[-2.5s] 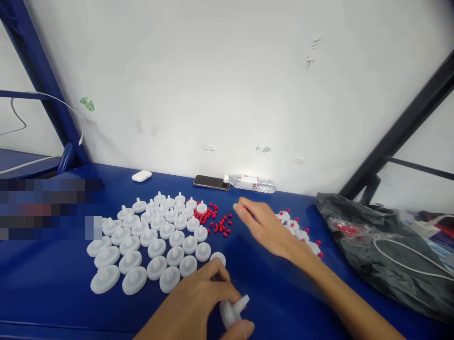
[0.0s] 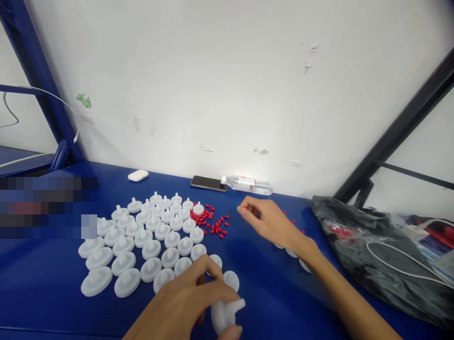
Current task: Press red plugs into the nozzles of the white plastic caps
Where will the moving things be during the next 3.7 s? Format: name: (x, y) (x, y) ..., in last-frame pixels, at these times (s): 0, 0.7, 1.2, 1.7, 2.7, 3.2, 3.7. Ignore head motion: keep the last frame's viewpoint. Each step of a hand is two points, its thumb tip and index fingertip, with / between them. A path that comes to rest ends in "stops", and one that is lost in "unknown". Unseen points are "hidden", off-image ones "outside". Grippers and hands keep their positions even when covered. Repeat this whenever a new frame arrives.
white plastic cap: hidden (275, 223) (217, 270) (214, 259) (194, 284) (220, 295) (238, 302)
right hand: (242, 207)/(247, 216) (271, 224)/(280, 228) (225, 262)/(230, 254) (213, 259)/(240, 268) (229, 234)/(236, 254) (227, 220)/(223, 214) (231, 219)/(236, 247)

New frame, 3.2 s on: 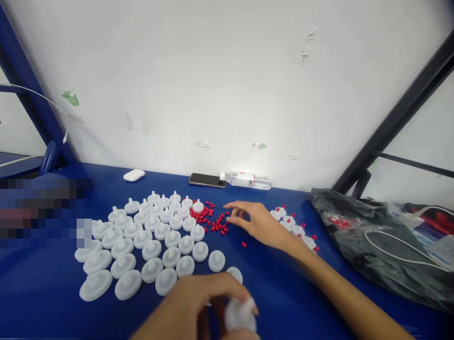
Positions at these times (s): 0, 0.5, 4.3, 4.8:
white plastic cap: (224, 293) (242, 298) (235, 284) (235, 284)
right hand: (227, 217)/(223, 211) (232, 217)/(237, 244) (263, 188)/(263, 191) (265, 208)/(269, 211)

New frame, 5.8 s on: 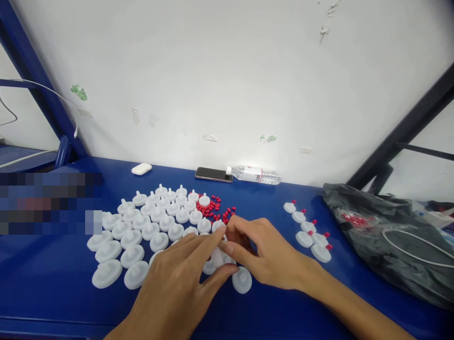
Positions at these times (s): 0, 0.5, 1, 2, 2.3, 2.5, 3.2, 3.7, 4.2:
white plastic cap: (220, 254) (210, 263) hidden hidden hidden hidden hidden hidden hidden
white plastic cap: (304, 238) (304, 238) (304, 238) (286, 260) (261, 261) (254, 228) (223, 255) (223, 271) (215, 264)
small red plug: hidden hidden hidden (259, 249) (250, 234) (245, 225) hidden hidden hidden
left hand: (233, 254)/(227, 232) (230, 263)/(232, 267) unknown
right hand: (220, 248)/(234, 252) (266, 187)/(268, 200) (273, 184)/(269, 185) (273, 242)/(280, 243) (249, 256)/(257, 253) (249, 221)/(256, 223) (226, 247)/(231, 240) (231, 266)/(258, 275) (228, 255)/(231, 278)

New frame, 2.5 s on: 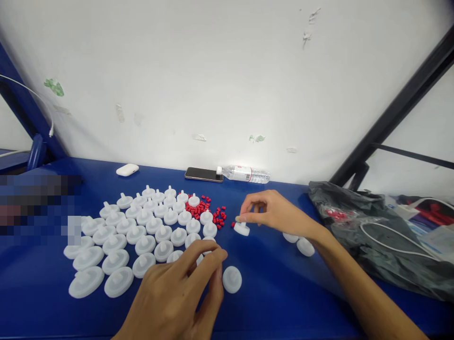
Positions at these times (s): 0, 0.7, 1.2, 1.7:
white plastic cap: (242, 228) (210, 256) (209, 271) (200, 265)
left hand: (211, 266)/(227, 254) (220, 256)/(216, 239) (226, 276)/(218, 285) (222, 277)/(210, 285)
right hand: (236, 220)/(244, 222) (212, 248)/(218, 240) (215, 266)/(242, 274) (212, 256)/(215, 278)

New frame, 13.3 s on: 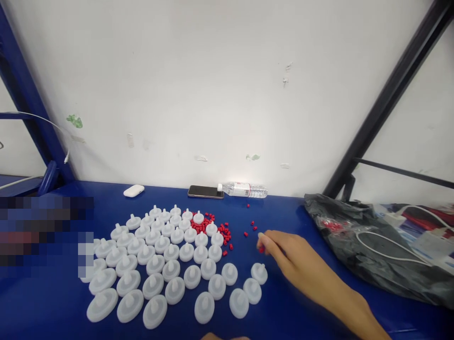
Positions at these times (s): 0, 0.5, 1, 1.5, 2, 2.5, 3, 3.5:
small red plug: (262, 249) (240, 260) stops

